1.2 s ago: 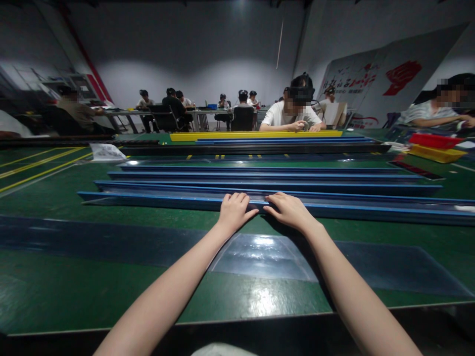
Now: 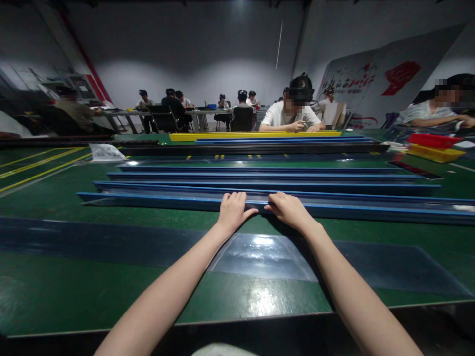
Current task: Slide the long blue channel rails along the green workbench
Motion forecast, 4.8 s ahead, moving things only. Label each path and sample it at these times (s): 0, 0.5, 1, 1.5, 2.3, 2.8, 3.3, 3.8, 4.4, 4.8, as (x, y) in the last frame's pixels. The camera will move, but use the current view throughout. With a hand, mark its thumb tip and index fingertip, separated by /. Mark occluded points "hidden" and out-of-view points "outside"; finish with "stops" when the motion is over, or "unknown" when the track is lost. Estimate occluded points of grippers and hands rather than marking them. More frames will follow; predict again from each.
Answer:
long blue channel rail: (262, 204) (262, 204) (263, 204) (268, 204) (272, 205) (273, 205) (280, 205) stops
right hand: (267, 206)/(271, 207) (265, 207)/(268, 206) (266, 204)/(267, 206) (272, 205)/(273, 207) (273, 206)/(279, 206) (268, 205)/(272, 206) (277, 205)/(282, 207) (275, 205)/(281, 206) (270, 206)/(275, 206) (271, 205)/(277, 206)

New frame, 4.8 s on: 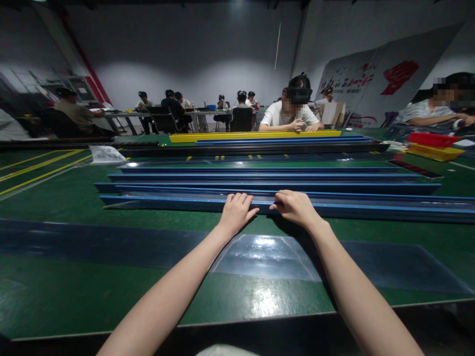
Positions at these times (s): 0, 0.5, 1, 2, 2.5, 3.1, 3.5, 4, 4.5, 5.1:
right hand: (272, 206)/(278, 207) (282, 206)/(289, 207) (272, 209)/(276, 206) (269, 210)/(270, 204) (269, 209)/(269, 203) (267, 210)/(266, 204) (264, 212)/(263, 204) (262, 212)/(259, 201) (262, 212)/(260, 202) (266, 209)/(265, 203)

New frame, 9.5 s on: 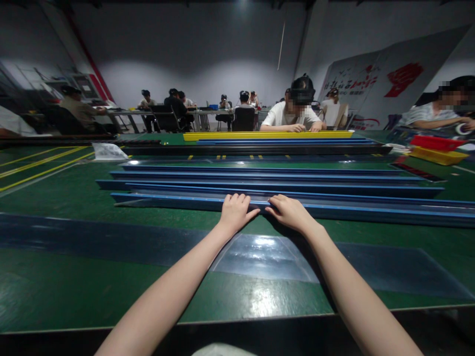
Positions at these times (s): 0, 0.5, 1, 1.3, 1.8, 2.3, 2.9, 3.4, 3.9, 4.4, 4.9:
long blue channel rail: (293, 207) (293, 207) (293, 207) (293, 207) (293, 206) (293, 207) (293, 207) (293, 207) (293, 205) (302, 207) (306, 206)
right hand: (268, 209)/(270, 208) (267, 209)/(272, 209) (267, 208)/(271, 209) (268, 209)/(271, 209) (267, 209)/(271, 209) (268, 209)/(271, 209) (267, 209)/(270, 208) (266, 209)/(270, 208) (268, 206)/(272, 208) (278, 205)/(282, 208) (283, 206)/(288, 208)

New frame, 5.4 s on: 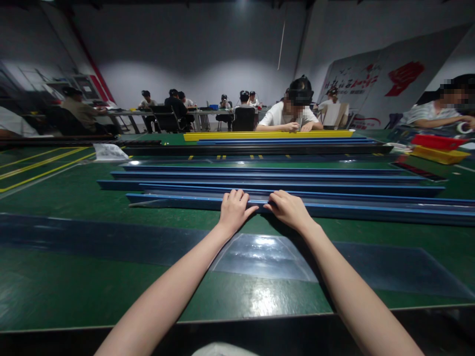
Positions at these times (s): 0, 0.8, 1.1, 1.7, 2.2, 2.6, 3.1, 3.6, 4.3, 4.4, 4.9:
long blue channel rail: (306, 205) (306, 205) (308, 205) (316, 206) (315, 205) (324, 207) stops
right hand: (265, 204)/(270, 205) (271, 206)/(277, 204) (272, 206)/(279, 205) (281, 206)/(287, 205) (270, 207)/(274, 205) (281, 207)/(286, 207) (281, 207)/(286, 207) (269, 205)/(274, 205) stops

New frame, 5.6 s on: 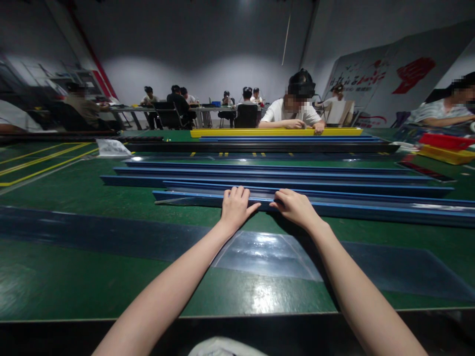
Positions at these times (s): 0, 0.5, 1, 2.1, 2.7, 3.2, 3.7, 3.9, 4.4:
long blue channel rail: (329, 206) (329, 206) (329, 205) (329, 205) (330, 206) (330, 206) (334, 206) (341, 206) (342, 207)
right hand: (272, 204)/(277, 204) (272, 203)/(277, 204) (272, 204)/(277, 204) (272, 204)/(276, 204) (272, 203)/(277, 204) (272, 203)/(277, 204) (274, 202)/(279, 204) (282, 203)/(288, 206) (284, 204)/(291, 205)

